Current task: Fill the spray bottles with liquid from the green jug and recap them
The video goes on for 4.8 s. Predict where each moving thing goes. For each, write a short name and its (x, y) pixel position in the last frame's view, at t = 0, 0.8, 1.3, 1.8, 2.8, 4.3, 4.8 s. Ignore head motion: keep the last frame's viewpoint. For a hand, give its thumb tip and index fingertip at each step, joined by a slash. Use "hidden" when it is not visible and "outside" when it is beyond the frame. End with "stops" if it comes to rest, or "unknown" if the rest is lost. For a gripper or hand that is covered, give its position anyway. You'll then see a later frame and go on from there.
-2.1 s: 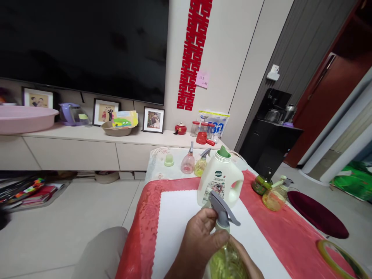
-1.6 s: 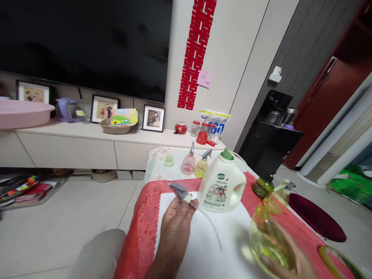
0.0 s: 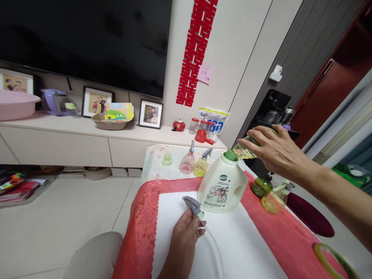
yellow ribbed spray bottle: (251, 146) (254, 153) (257, 266) (245, 262) outside (231, 265) (231, 266)
gray trigger spray head with tube: (194, 206) (193, 206) (180, 198) (209, 211) (219, 222) (226, 208) (224, 211)
left hand: (199, 215)/(198, 209) (198, 215)/(197, 209) (187, 200)/(184, 198) (220, 224)/(215, 212) (235, 238)/(228, 223) (243, 232)/(234, 210) (244, 231)/(228, 217)
right hand: (259, 146)/(240, 142) (268, 159)/(251, 141) outside/(254, 238) outside/(243, 232) outside/(241, 245) (254, 256)/(231, 240) (255, 262)/(233, 235)

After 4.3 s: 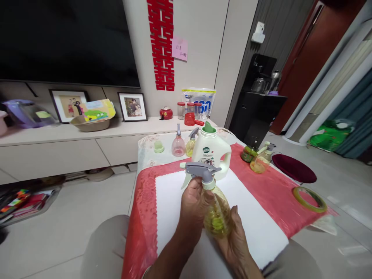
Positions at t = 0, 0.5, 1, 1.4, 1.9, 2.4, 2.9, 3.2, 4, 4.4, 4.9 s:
yellow ribbed spray bottle: (217, 215) (217, 215) (210, 217) (176, 173) (183, 158) stops
gray trigger spray head with tube: (202, 172) (201, 175) (195, 178) (160, 147) (177, 142) (182, 140) stops
yellow ribbed spray bottle: (260, 163) (260, 163) (260, 163) (260, 163) (260, 163) (263, 167) (239, 228) (229, 247) (220, 227) (250, 179) (232, 128)
gray trigger spray head with tube: (270, 147) (270, 147) (270, 147) (270, 147) (269, 148) (275, 153) (250, 175) (230, 188) (207, 181) (155, 165) (174, 179)
left hand: (212, 186)/(211, 173) (216, 186)/(207, 180) (215, 195)/(206, 186) (183, 169)/(170, 157) (188, 157)/(177, 149) (187, 161)/(174, 151) (219, 187)/(225, 183) (228, 199)/(235, 193) (225, 194)/(211, 181) (168, 166)/(166, 164) (184, 182)/(183, 180)
right hand: (232, 204)/(215, 198) (232, 208)/(217, 193) (225, 206)/(211, 196) (241, 186)/(238, 182) (257, 162)/(274, 159) (258, 167)/(268, 160) (260, 243)/(228, 203) (256, 264)/(217, 217) (226, 248)/(212, 198) (245, 184)/(250, 161) (236, 135)/(229, 117)

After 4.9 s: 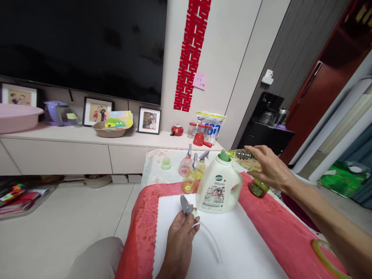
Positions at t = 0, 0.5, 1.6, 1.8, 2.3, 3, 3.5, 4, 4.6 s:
yellow ribbed spray bottle: (247, 160) (243, 153) (243, 150) (257, 170) (247, 256) (238, 260) (243, 268) (243, 271) outside
gray trigger spray head with tube: (187, 206) (184, 206) (185, 209) (179, 206) (181, 205) (209, 219) (217, 219) (230, 219) (233, 221)
left hand: (194, 211)/(191, 207) (194, 213)/(190, 208) (194, 214)/(190, 209) (188, 208)/(185, 206) (184, 205)/(181, 204) (218, 228)/(213, 216) (218, 228)/(217, 222) (227, 226)/(223, 218) (232, 234)/(226, 222)
right hand: (250, 167)/(245, 148) (254, 153)/(235, 144) (257, 150)/(238, 141) (258, 183)/(254, 158) (251, 274)/(245, 230) (237, 275)/(236, 232) outside/(236, 240) outside/(237, 241) outside/(236, 242)

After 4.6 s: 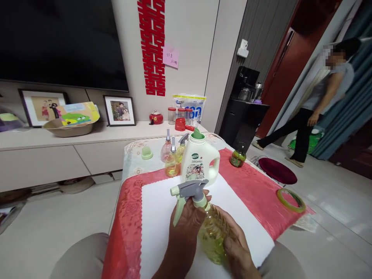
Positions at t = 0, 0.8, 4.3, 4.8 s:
left hand: (202, 201)/(200, 193) (209, 202)/(208, 198) unknown
right hand: (228, 241)/(212, 207) (226, 243)/(212, 208) (226, 161)/(225, 160) (232, 158)/(246, 153)

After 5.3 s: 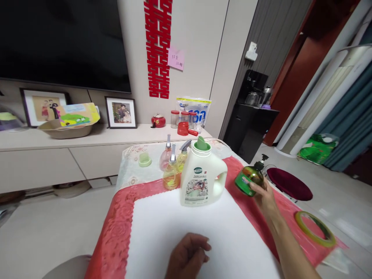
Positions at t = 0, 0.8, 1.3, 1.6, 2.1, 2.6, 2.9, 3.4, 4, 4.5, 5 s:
dark green round bottle: (249, 180) outside outside outside outside outside (227, 270) (252, 205) (240, 144) (227, 141) (224, 137)
dark pump head with white tube: (261, 163) outside outside outside (239, 271) (238, 259) (156, 202) (165, 222) (156, 218) stops
left hand: (208, 247)/(206, 242) (214, 257)/(213, 221) (234, 261)/(214, 218) (230, 251)/(222, 217) (232, 253)/(221, 213) (227, 240)/(217, 209) (162, 192)/(161, 176) (176, 212)/(175, 205) (170, 210)/(172, 205) stops
right hand: (250, 182)/(251, 172) outside/(207, 237) outside/(204, 227) outside/(204, 225) outside/(207, 222) outside/(208, 219) outside/(212, 217) (268, 211)/(257, 189) (233, 157)/(240, 125) (226, 153)/(219, 124) (228, 147)/(212, 123)

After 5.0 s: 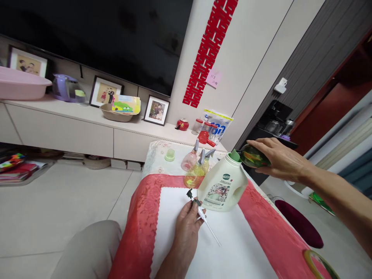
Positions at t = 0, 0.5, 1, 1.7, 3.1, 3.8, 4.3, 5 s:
dark green round bottle: (255, 156) (252, 153) (249, 149) (249, 146) (245, 242) (228, 237) (231, 255) (251, 278)
dark pump head with white tube: (196, 201) (196, 201) (196, 202) (196, 202) (191, 198) (211, 210) (216, 216) (250, 232)
left hand: (199, 201)/(197, 199) (199, 201)/(197, 200) (199, 201)/(197, 201) (200, 202)/(198, 201) (197, 199)/(193, 195) (216, 216)/(213, 206) (220, 222)/(217, 207) (268, 246)/(251, 230)
right hand: (256, 165)/(247, 142) (257, 159)/(241, 142) (258, 150)/(238, 143) (260, 149)/(236, 142) (244, 258)/(242, 218) (225, 251)/(231, 214) (234, 263)/(232, 226) outside/(253, 247)

